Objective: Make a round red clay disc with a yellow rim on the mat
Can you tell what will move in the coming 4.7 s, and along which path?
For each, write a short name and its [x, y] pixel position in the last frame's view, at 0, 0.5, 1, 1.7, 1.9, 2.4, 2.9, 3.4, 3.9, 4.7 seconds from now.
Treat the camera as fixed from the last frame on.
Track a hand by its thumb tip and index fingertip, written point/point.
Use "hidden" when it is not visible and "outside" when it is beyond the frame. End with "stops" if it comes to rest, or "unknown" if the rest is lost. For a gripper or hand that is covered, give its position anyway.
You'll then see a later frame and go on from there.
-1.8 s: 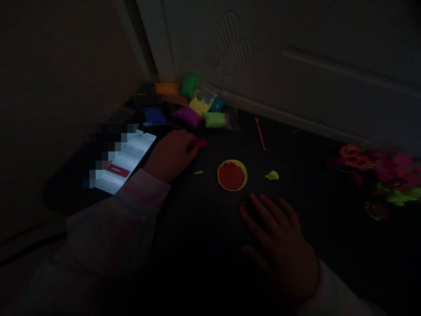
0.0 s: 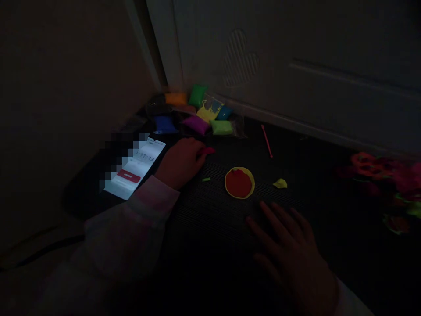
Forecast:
left hand: [206, 155]/[205, 152] [206, 155]/[204, 152] [206, 155]/[204, 151] [206, 155]/[205, 151] [206, 155]/[205, 151] [211, 152]/[207, 151] [215, 156]/[209, 149] [216, 156]/[208, 151] [215, 155]/[209, 146] [255, 225]/[256, 219]
right hand: [246, 260]/[241, 225] [245, 261]/[240, 225] [245, 263]/[239, 226] [245, 263]/[240, 226] [244, 263]/[239, 226] [258, 245]/[245, 225] [256, 246]/[246, 224] [246, 260]/[241, 228] [265, 261]/[257, 225] [293, 241]/[258, 217]

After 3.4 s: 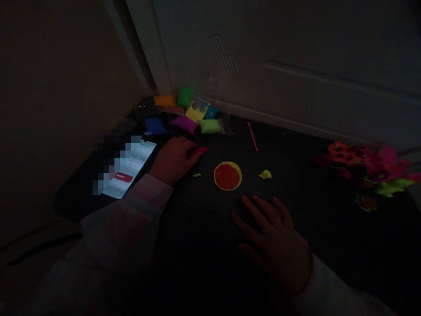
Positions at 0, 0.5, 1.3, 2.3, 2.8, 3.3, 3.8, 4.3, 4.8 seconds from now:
left hand: [205, 153]/[198, 149] [204, 152]/[199, 144] [239, 210]/[239, 205] unknown
right hand: [237, 246]/[231, 218] [253, 245]/[244, 213] [272, 221]/[241, 203] unknown

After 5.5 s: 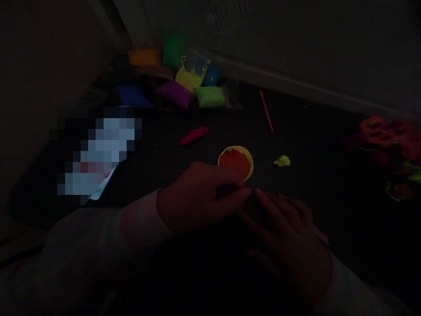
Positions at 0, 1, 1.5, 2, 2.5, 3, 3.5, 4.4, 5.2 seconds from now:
small pink clay strip: hidden hidden [267, 204] [271, 209] [267, 209] [262, 211] [244, 214] stops
left hand: [247, 195]/[240, 200] [247, 193]/[243, 195] [263, 214]/[273, 204] [259, 208]/[265, 204] [258, 208]/[264, 202] [256, 215]/[258, 216] [242, 221]/[238, 220] [234, 229]/[238, 219] [234, 230]/[235, 221]
right hand: [245, 245]/[236, 213] [248, 247]/[239, 212] [283, 251]/[273, 211] [314, 227]/[274, 192] [317, 217]/[265, 186] [322, 209]/[280, 180] [310, 208]/[291, 199] [253, 236]/[242, 217] [259, 234]/[249, 216]

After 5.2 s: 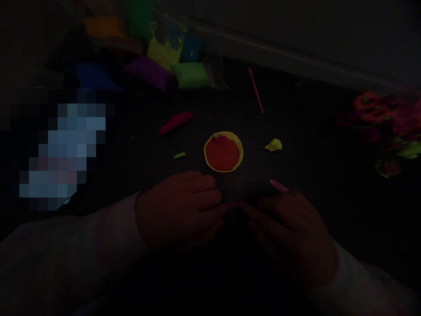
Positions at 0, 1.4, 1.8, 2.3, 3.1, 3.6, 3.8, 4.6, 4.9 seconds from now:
small pink clay strip: [232, 205] [232, 204] [230, 204] [229, 205] [230, 198] stops
left hand: [223, 223]/[225, 212] [223, 222]/[228, 211] [223, 220]/[222, 214] [223, 220]/[217, 216] [224, 215]/[232, 201] [222, 215]/[227, 203] [223, 215]/[222, 206] [223, 214]/[234, 200] [222, 208]/[224, 202]
right hand: [251, 223]/[240, 206] [249, 224]/[237, 206] [249, 225]/[236, 206] [242, 226]/[231, 207] [255, 218]/[241, 200] [245, 216]/[234, 194] [246, 216]/[234, 193] [252, 216]/[241, 193] [257, 217]/[243, 199]

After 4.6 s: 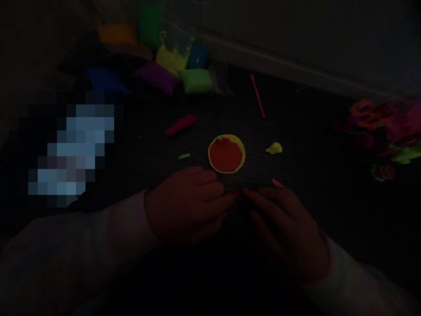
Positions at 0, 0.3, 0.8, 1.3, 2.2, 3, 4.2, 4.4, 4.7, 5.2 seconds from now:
left hand: [226, 213]/[236, 200] [225, 207]/[226, 201] [225, 208]/[232, 197] [223, 209]/[228, 200] [223, 213]/[224, 205] [226, 217]/[225, 208] [224, 216]/[226, 206] [224, 215]/[227, 206] [224, 215]/[227, 206] [224, 214]/[222, 206]
right hand: [253, 216]/[242, 193] [258, 216]/[245, 199] [248, 215]/[236, 201] [247, 218]/[235, 203] [243, 217]/[232, 197] [243, 218]/[230, 200] [243, 215]/[230, 197] [244, 215]/[231, 195] [246, 213]/[235, 191] [249, 211]/[241, 189]

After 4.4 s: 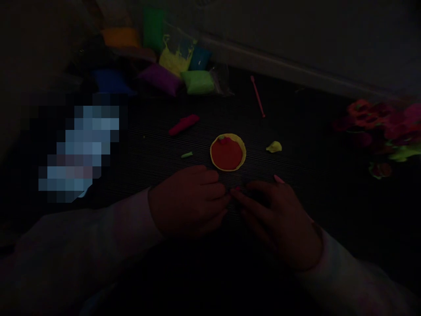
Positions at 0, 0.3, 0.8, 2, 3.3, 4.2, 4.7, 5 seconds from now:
left hand: [226, 211]/[229, 203] [226, 212]/[229, 203] [226, 210]/[224, 203] [222, 206]/[236, 197] [223, 207]/[238, 198] [223, 205]/[239, 196] [222, 201]/[238, 192] [224, 201]/[237, 195]
right hand: [245, 211]/[232, 192] [247, 210]/[236, 189] [250, 208]/[242, 186] [246, 220]/[233, 206] [248, 221]/[233, 207] [249, 219]/[233, 204] [249, 218]/[233, 200] [248, 221]/[233, 204]

